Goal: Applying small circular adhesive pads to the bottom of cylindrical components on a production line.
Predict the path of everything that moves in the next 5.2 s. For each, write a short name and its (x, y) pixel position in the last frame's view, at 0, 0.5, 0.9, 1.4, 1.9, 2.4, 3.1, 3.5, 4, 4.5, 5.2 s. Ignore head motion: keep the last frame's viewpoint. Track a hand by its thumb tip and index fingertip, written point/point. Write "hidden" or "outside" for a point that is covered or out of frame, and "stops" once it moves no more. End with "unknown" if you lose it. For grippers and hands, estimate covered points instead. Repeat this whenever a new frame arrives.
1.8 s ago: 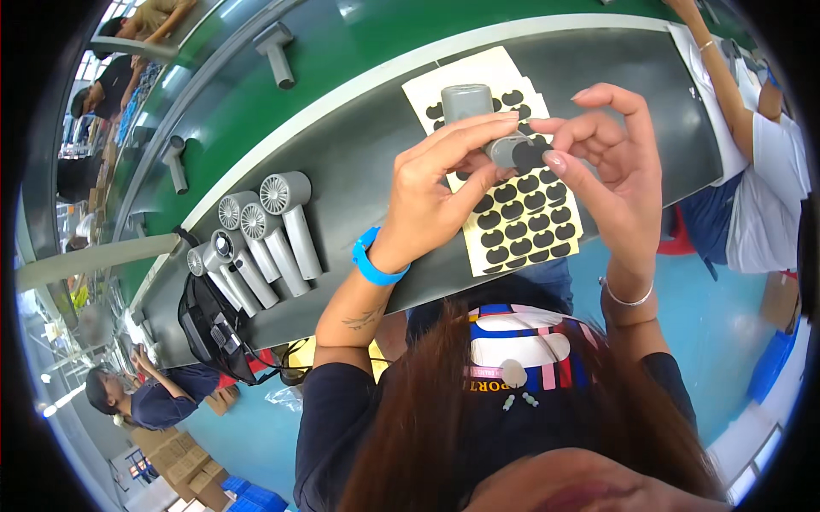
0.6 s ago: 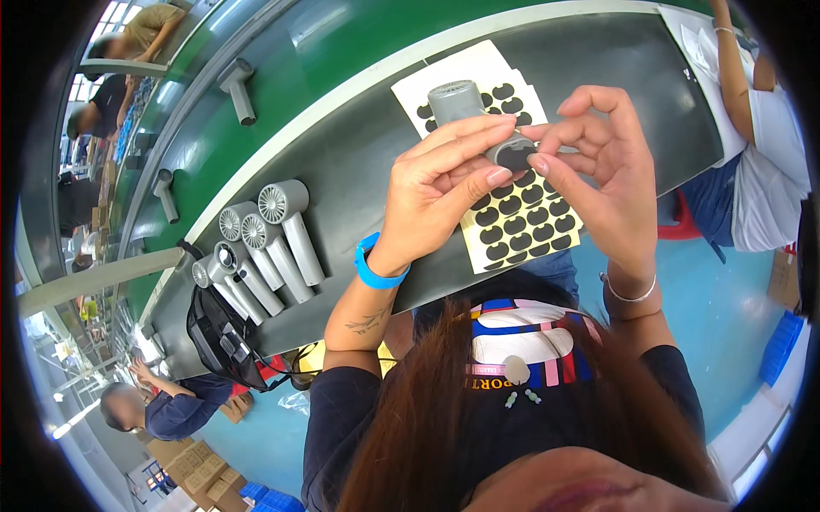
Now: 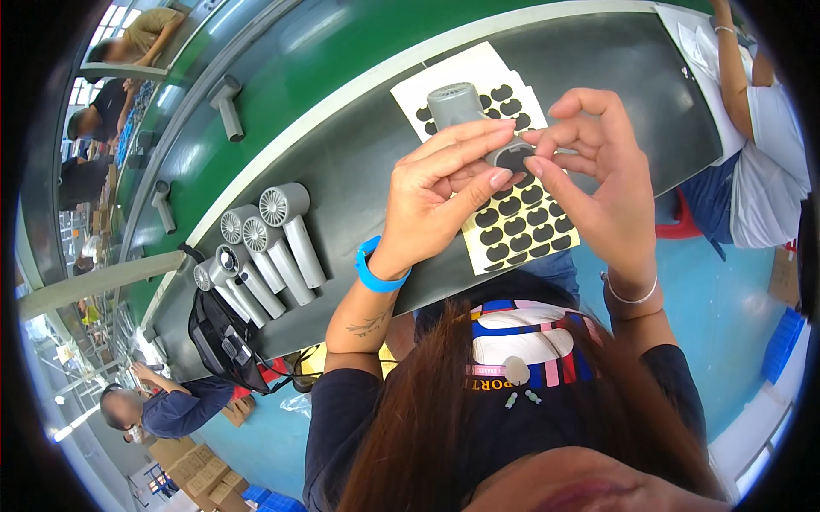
black adhesive pad: (515, 160) (521, 165) (524, 201) (515, 168) (516, 167) (518, 167) (520, 168) (519, 168) (517, 168) (517, 167) (499, 158)
left hand: (502, 175)/(510, 132) (505, 183)/(515, 139) (479, 158)/(502, 129) (492, 172)/(509, 133) (494, 174)/(511, 134) (497, 175)/(516, 139) (498, 180)/(511, 134) (498, 180)/(511, 136) (499, 178)/(513, 138) (499, 176)/(516, 139) (482, 167)/(494, 129)
right hand: (539, 160)/(556, 110) (546, 161)/(555, 111) (550, 200)/(578, 154) (545, 161)/(565, 110) (545, 160)/(562, 107) (544, 160)/(564, 108) (548, 163)/(579, 119) (549, 165)/(573, 119) (547, 165)/(568, 119) (545, 161)/(564, 121) (528, 154)/(549, 91)

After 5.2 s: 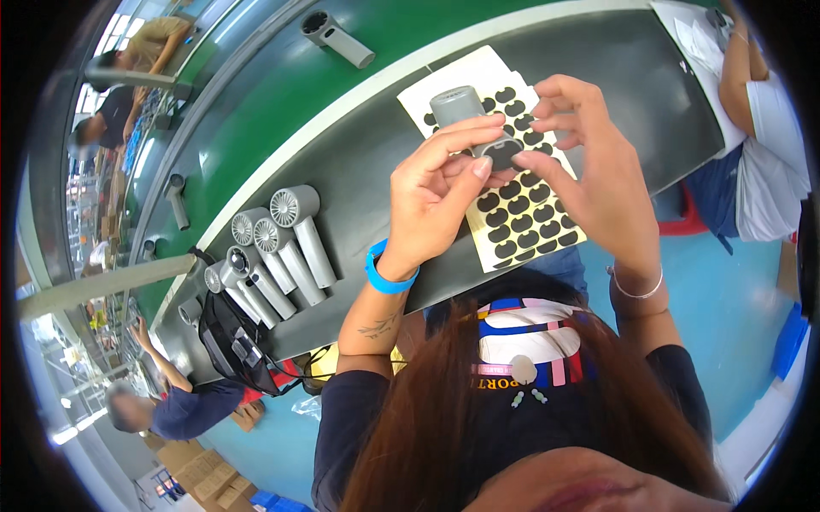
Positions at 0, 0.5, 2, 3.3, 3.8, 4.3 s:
gray handheld fan: (469, 120) (292, 106) (194, 97) stops
gray handheld fan: (336, 38) (336, 38) (336, 38) (346, 60) (451, 122) (451, 124)
black adhesive pad: (502, 155) (309, 125) hidden hidden hidden hidden
black adhesive pad: hidden hidden (441, 99) (533, 84) (498, 110) (481, 130)
yellow sheet of black pads: (501, 173) (490, 155) (471, 147) (447, 130) stops
left hand: (486, 164)/(497, 128) (332, 119)/(325, 102) (467, 148)/(411, 96) (318, 60)/(250, 55) (456, 149)/(448, 102) (463, 162)/(457, 112)
right hand: (529, 151)/(547, 90) (493, 187)/(475, 131) (435, 107)/(435, 97) (551, 84)/(553, 76) (519, 104)/(534, 60) (504, 122)/(512, 71)

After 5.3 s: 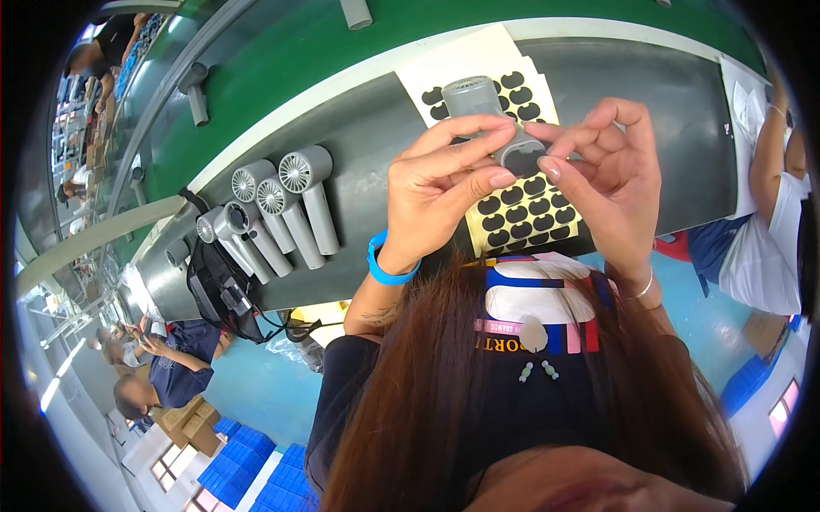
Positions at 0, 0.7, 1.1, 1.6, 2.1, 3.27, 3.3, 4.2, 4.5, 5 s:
gray handheld fan: (484, 115) (483, 117) (486, 118) (483, 121) outside outside stops
gray handheld fan: (355, 12) (355, 12) (355, 12) (355, 12) (355, 12) (297, 35) (308, 33) (429, 80) (426, 75) (452, 77)
black adhesive pad: (523, 161) (521, 163) (526, 165) (514, 171) (447, 2) hidden hidden hidden hidden hidden
black adhesive pad: hidden hidden hidden hidden (514, 82) (514, 82) (514, 82) (514, 82) (511, 81) (541, 75)
yellow sheet of black pads: (493, 151) (493, 151) (493, 151) (493, 151) (493, 151) (493, 151) (493, 151) (493, 151) (493, 151) (517, 135)
left hand: (504, 174)/(506, 129) (504, 177)/(508, 134) (509, 178)/(515, 138) (498, 183)/(501, 143) (474, 6)/outside (295, 26)/(255, 20) (317, 31)/(276, 17) (439, 108)/(413, 77) (436, 102)/(410, 71) (452, 106)/(434, 62)
right hand: (549, 165)/(581, 116) (546, 164)/(581, 117) (554, 165)/(583, 119) (557, 148)/(594, 102) (519, 117)/(519, 90) (538, 144)/(538, 121) (539, 143)/(538, 120) (523, 82)/(527, 69) (525, 83)/(529, 76) (554, 72)/(568, 53)

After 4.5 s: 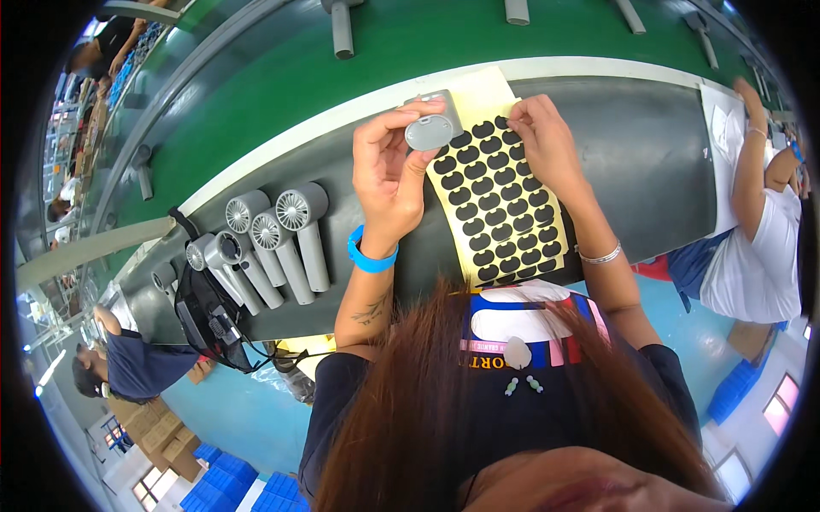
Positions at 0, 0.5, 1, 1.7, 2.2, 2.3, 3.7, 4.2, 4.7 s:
gray handheld fan: (430, 120) (457, 122) (482, 125) (507, 163) (514, 172) (517, 173) (518, 174) (520, 177) (525, 179)
black adhesive pad: (504, 122) (532, 116) (576, 128) (542, 199) (544, 211) (546, 212) (544, 212) (543, 217) (551, 217)
yellow sheet of black pads: (492, 183) (513, 180) (513, 209) stops
left hand: (438, 146)/(416, 116) (452, 150)/(438, 107) (469, 157)/(483, 121) (514, 206)/(524, 173) (522, 224)/(524, 182) (521, 222)/(525, 182) (519, 229)/(523, 187) (520, 227)/(522, 186) (532, 227)/(534, 192)
right hand: (516, 122)/(520, 116) (544, 113)/(558, 93) (581, 132)/(599, 119) (555, 200)/(594, 152) (555, 210)/(591, 165) (556, 212)/(592, 166) (552, 211)/(587, 165) (554, 215)/(588, 167) (566, 216)/(597, 165)

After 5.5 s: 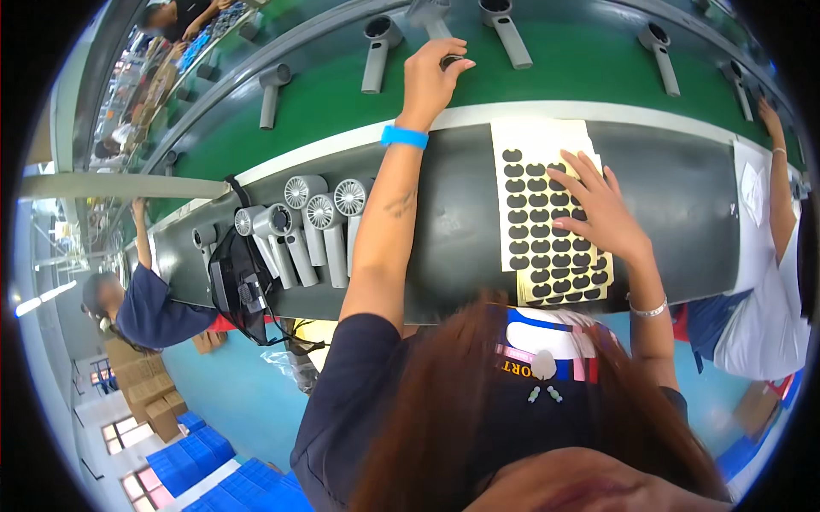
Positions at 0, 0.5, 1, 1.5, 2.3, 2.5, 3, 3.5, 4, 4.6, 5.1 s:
gray handheld fan: (434, 28) (416, 39) stops
gray handheld fan: (378, 51) (364, 53) (388, 61) (469, 247) (471, 190) (472, 193) (451, 239) (452, 246) stops
gray handheld fan: (505, 31) (484, 31) (668, 166) (673, 195) stops
black adhesive pad: hidden hidden hidden (498, 149) (507, 161) (504, 176) (487, 265) (470, 287) (473, 286) stops
yellow sheet of black pads: (544, 207) (544, 200) (544, 200) (528, 194) (549, 197) (539, 200) (531, 198) stops
left hand: (466, 62)/(462, 48) (348, 71)/(322, 76) (375, 32)/(345, 31) (480, 202)/(477, 198) (482, 144)/(484, 144) (484, 150)/(485, 146) (465, 245)/(469, 216) (474, 287)/(481, 247) (472, 290)/(479, 253) (474, 289)/(481, 254) (477, 290)/(486, 257)

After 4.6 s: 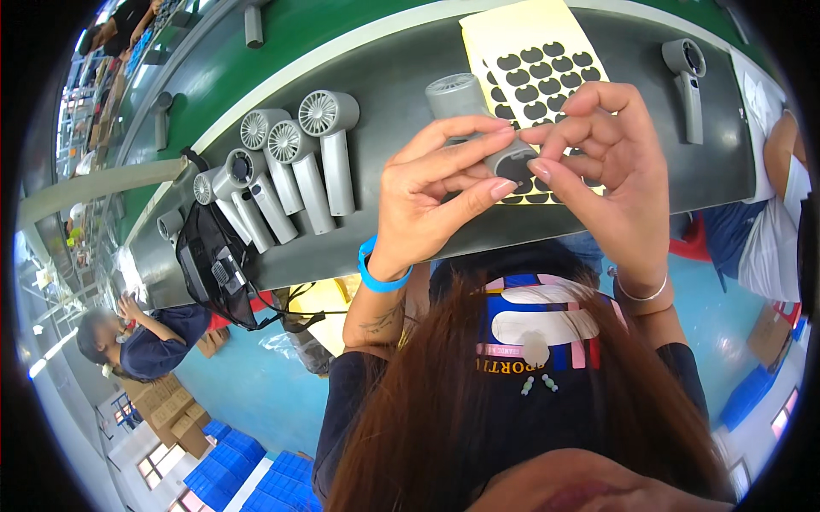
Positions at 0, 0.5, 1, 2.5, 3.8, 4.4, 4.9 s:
gray handheld fan: (471, 116) (475, 114) (360, 5) outside stops
gray handheld fan: hidden hidden outside (454, 57) (486, 107) stops
black adhesive pad: hidden hidden hidden (564, 63) (535, 154) stops
left hand: (503, 185)/(505, 134) (507, 187)/(512, 138) outside (455, 81)/(454, 41) (510, 171)/(519, 121) stops
right hand: (543, 165)/(565, 106) (547, 163)/(565, 99) (553, 54)/(555, 32) (581, 66)/(588, 51) (565, 158)/(586, 105) (564, 159)/(584, 106) unknown

